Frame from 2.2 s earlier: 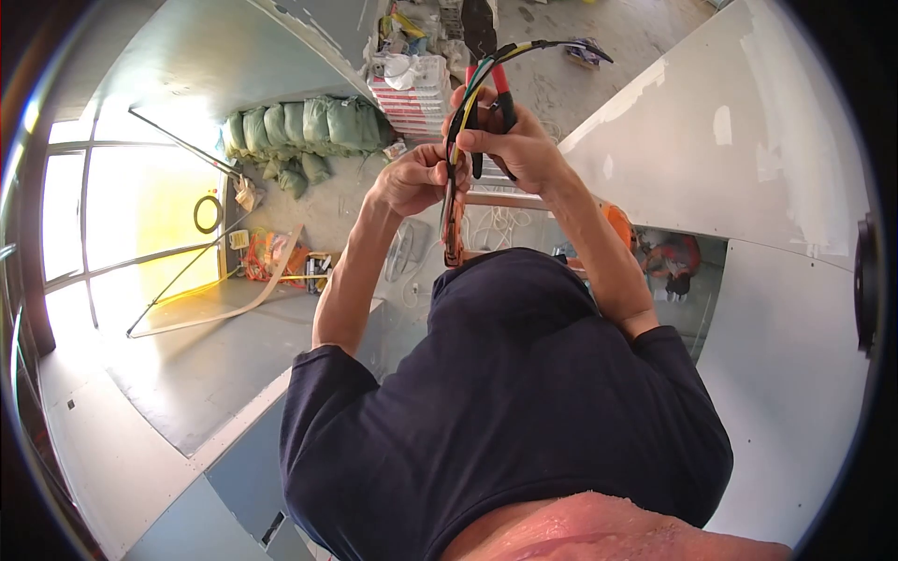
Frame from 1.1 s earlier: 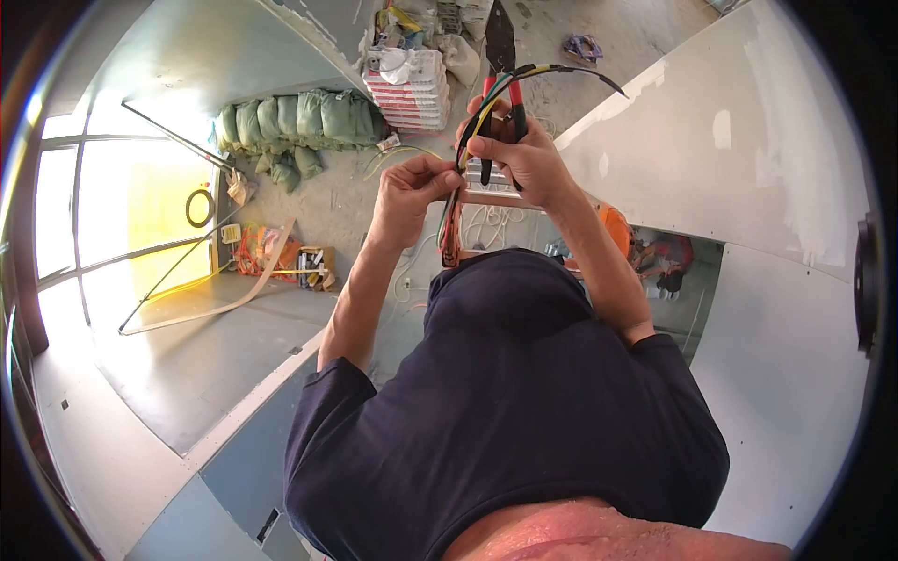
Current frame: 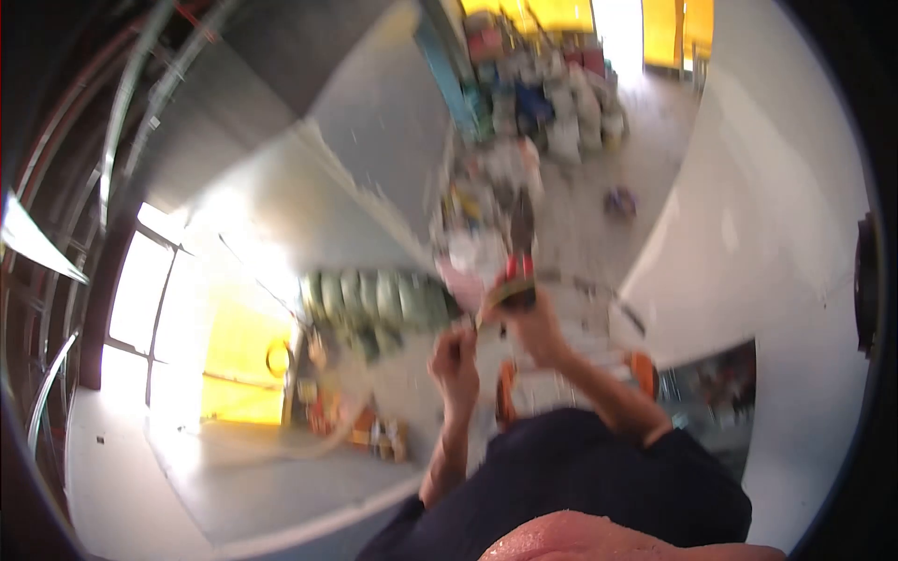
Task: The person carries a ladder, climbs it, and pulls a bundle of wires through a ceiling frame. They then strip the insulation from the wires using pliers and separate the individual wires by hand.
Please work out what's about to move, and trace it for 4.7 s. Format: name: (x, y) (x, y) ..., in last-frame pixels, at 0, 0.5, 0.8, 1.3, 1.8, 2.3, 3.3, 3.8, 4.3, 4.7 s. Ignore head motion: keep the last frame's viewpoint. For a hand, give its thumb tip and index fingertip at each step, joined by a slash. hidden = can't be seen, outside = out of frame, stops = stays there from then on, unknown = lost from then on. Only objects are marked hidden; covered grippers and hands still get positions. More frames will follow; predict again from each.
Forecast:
red and black handled pliers: (521, 255) (504, 244) (446, 140) (466, 116) (496, 128) (493, 124) (601, 174) (616, 192) (568, 276) (547, 280)
bundle of multicolored wires: (494, 297) (483, 286) (428, 216) (432, 237) (461, 237) (452, 217) (532, 214) (547, 224) (475, 365) (466, 352)
left hand: (467, 333)/(469, 333) (450, 321)/(457, 324) (401, 278)/(420, 284) (420, 269)/(422, 256) (444, 255)/(453, 248) (440, 244)/(447, 240) (516, 233)/(515, 241) (536, 244)/(534, 242) (525, 232)/(521, 229) (494, 227)/(492, 240)
right hand: (487, 314)/(493, 286) (480, 299)/(478, 274) (426, 247)/(422, 199) (433, 232)/(430, 173) (462, 230)/(470, 174) (456, 218)/(475, 171) (541, 232)/(552, 198) (558, 240)/(569, 203) (544, 227)/(551, 214) (518, 235)/(530, 209)

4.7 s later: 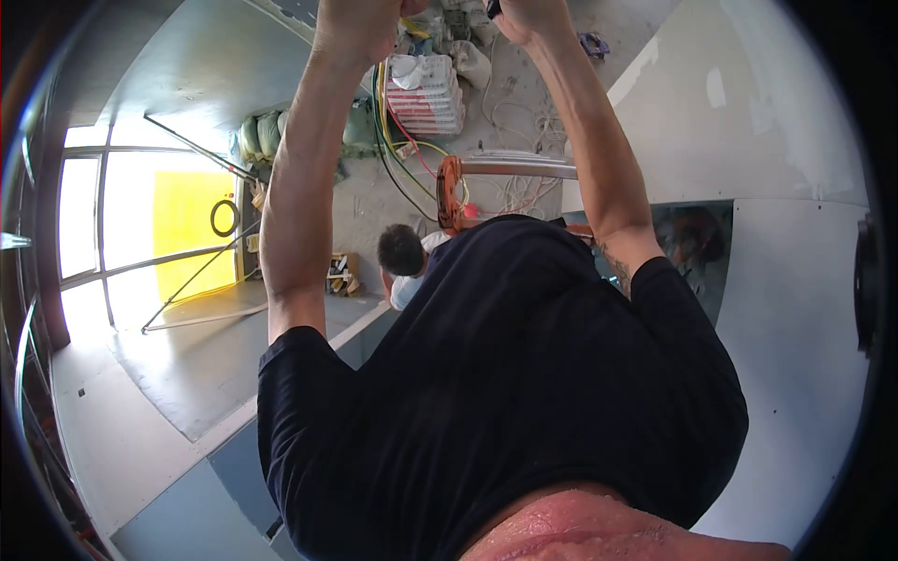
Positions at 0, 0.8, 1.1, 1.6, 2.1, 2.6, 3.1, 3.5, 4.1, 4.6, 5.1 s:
red and black handled pliers: (494, 7) outside outside (577, 6) (640, 104) (673, 55) (643, 84) (632, 83) (620, 72) outside outside
bundle of multicolored wires: (382, 98) outside outside outside (564, 24) (587, 74) (577, 103) (562, 101) (561, 96) (498, 3) outside
left hand: outside outside outside outside (545, 28)/(563, 27) (570, 84)/(575, 78) (561, 120)/(567, 133) (542, 118)/(549, 121) (540, 117)/(550, 129) (477, 23)/(490, 34) outside
right hand: outside outside outside (569, 14)/(540, 10) (629, 119)/(606, 107) (609, 65)/(623, 46) (588, 100)/(599, 82) (573, 100)/(585, 86) (568, 96)/(578, 77) outside outside

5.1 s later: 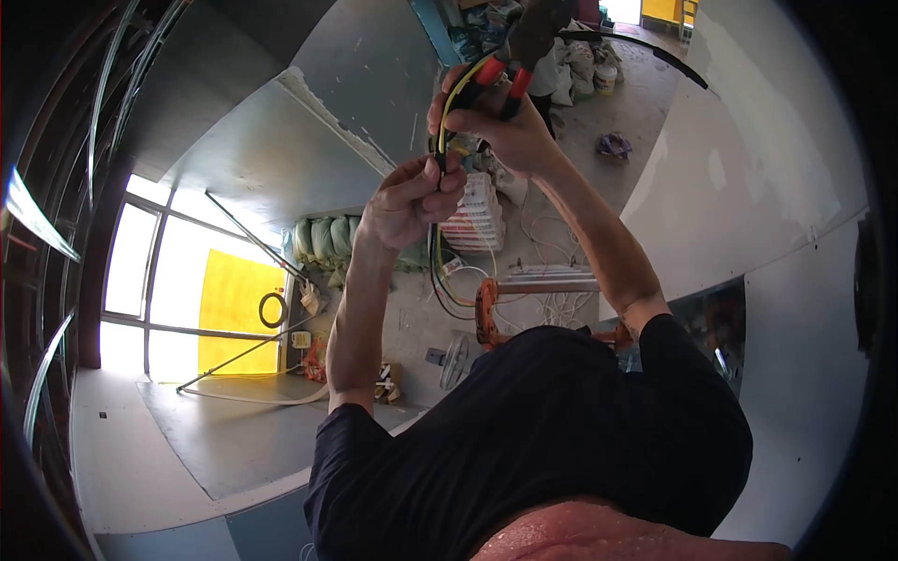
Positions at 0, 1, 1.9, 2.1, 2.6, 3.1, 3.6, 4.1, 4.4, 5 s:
red and black handled pliers: (511, 70) (452, 104) (409, 129) (419, 125) (457, 107) (449, 121) (464, 136) (475, 123) (470, 129) (493, 124)
bundle of multicolored wires: (442, 140) (425, 130) (408, 142) (408, 142) (442, 145) (437, 149) (447, 160) (451, 152) (446, 152) (449, 174)
left hand: (430, 160)/(451, 168) (423, 156)/(419, 145) (436, 166)/(422, 156) (431, 164)/(421, 157) (437, 164)/(431, 152) (434, 164)/(433, 157) (440, 172)/(439, 167) (442, 180)/(440, 167) (434, 180)/(435, 170) (447, 184)/(452, 182)
right hand: (449, 122)/(447, 87) (432, 120)/(445, 95) (430, 144)/(430, 118) (436, 140)/(435, 114) (442, 130)/(456, 114) (441, 138)/(451, 119) (448, 154)/(459, 134) (452, 145)/(461, 128) (449, 149)/(460, 135) (450, 163)/(448, 140)

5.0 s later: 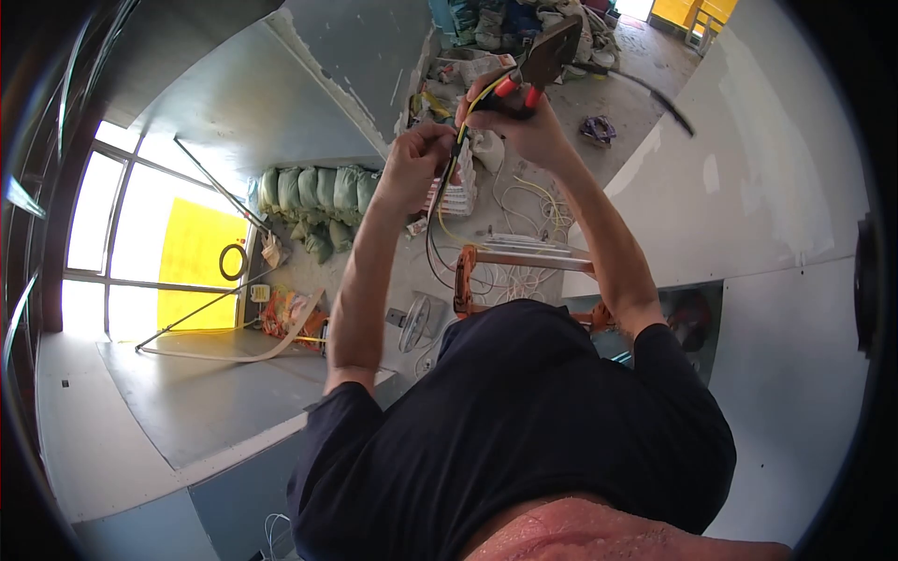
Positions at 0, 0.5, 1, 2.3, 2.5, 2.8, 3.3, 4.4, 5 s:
red and black handled pliers: (525, 84) (504, 63) (442, 70) (477, 59) (460, 67) (464, 76) (477, 108) (511, 82) (522, 86)
bundle of multicolored wires: (462, 129) (454, 115) (425, 107) (439, 111) (423, 114) (431, 110) (441, 144) (459, 129) (470, 130)
left hand: (455, 140)/(461, 139) (453, 143)/(452, 140) (441, 133)/(416, 122) (424, 153)/(404, 146) (457, 147)/(417, 139) (422, 141)/(412, 136) (431, 166)/(433, 165) (370, 226)/(373, 214) (367, 225)/(378, 215)
right hand: (468, 117)/(471, 91) (458, 105)/(458, 83) (430, 97)/(442, 88) (442, 89)/(449, 75) (431, 91)/(442, 81) (436, 98)/(445, 85) (440, 147)/(435, 124) (463, 130)/(455, 109) (478, 129)/(467, 107)

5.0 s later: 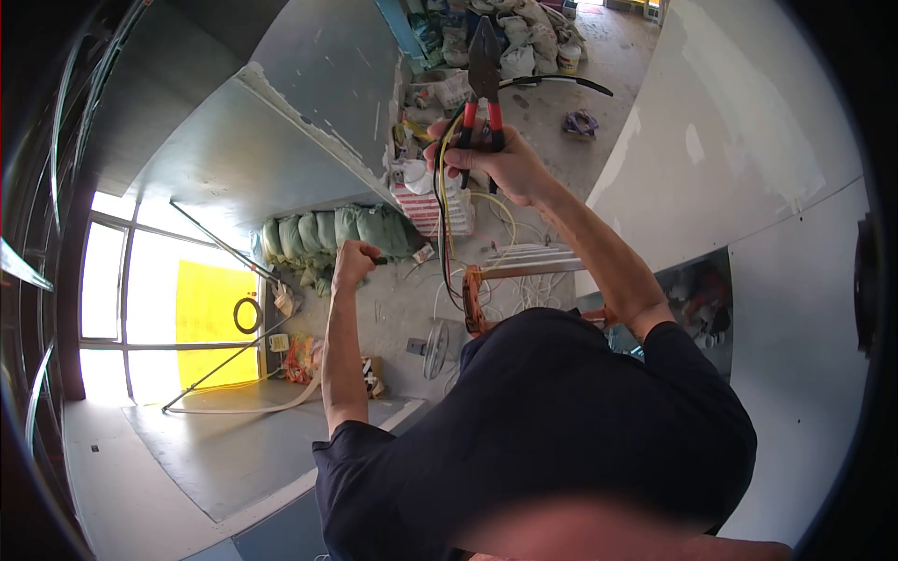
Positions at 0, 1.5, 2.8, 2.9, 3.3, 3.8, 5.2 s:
red and black handled pliers: (483, 104) (450, 117) (467, 92) (467, 90) (467, 99) (448, 91) outside
bundle of multicolored wires: (442, 157) (422, 156) (430, 139) (430, 138) (434, 144) (423, 158) (343, 24)
left hand: (369, 262)/(377, 251) (420, 150)/(416, 139) (431, 150)/(427, 145) (427, 151)/(430, 144) (431, 156)/(432, 153) (421, 153)/(436, 144) (335, 52)/(348, 46)
right hand: (449, 155)/(435, 135) (428, 124)/(432, 124) (439, 131)/(442, 133) (442, 132)/(445, 132) (444, 139)/(447, 136) (423, 134)/(421, 126) outside

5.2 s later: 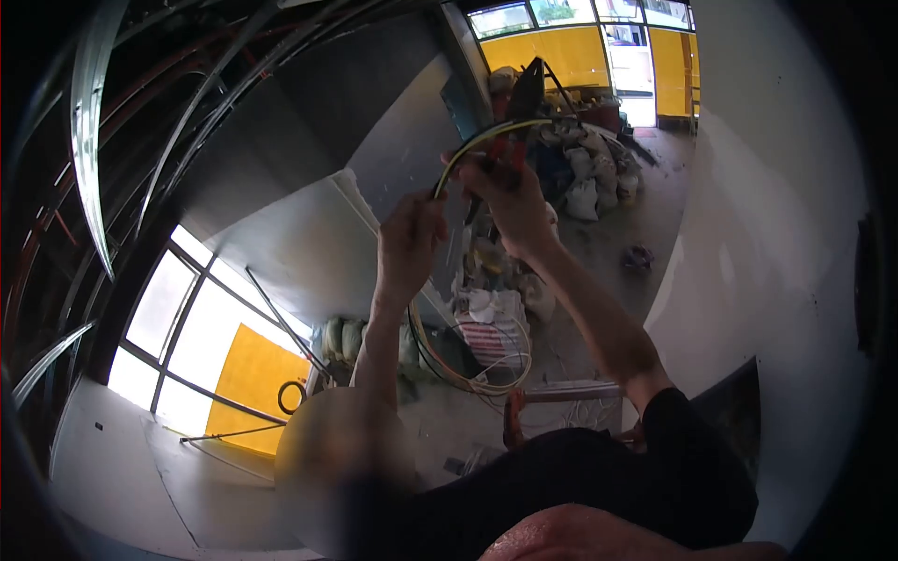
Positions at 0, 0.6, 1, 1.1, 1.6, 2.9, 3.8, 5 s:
red and black handled pliers: (511, 140) (529, 158) (528, 176) (528, 179) (553, 197) (555, 236) (546, 250) (549, 257)
bundle of multicolored wires: (441, 185) (478, 211) (479, 225) (479, 229) (491, 245) (500, 267) (497, 275) (503, 284)
left hand: (434, 205)/(442, 200) (474, 222)/(473, 208) (471, 231)/(473, 224) (473, 237)/(475, 229) (484, 269)/(484, 261) (495, 276)/(491, 272) (489, 283)/(489, 278) (499, 296)/(499, 288)
right hand: (466, 173)/(463, 154) (488, 195)/(491, 184) (491, 208)/(490, 197) (491, 210)/(489, 196) (509, 225)/(516, 206) (512, 266)/(520, 245) (508, 275)/(517, 262) (512, 286)/(519, 271)

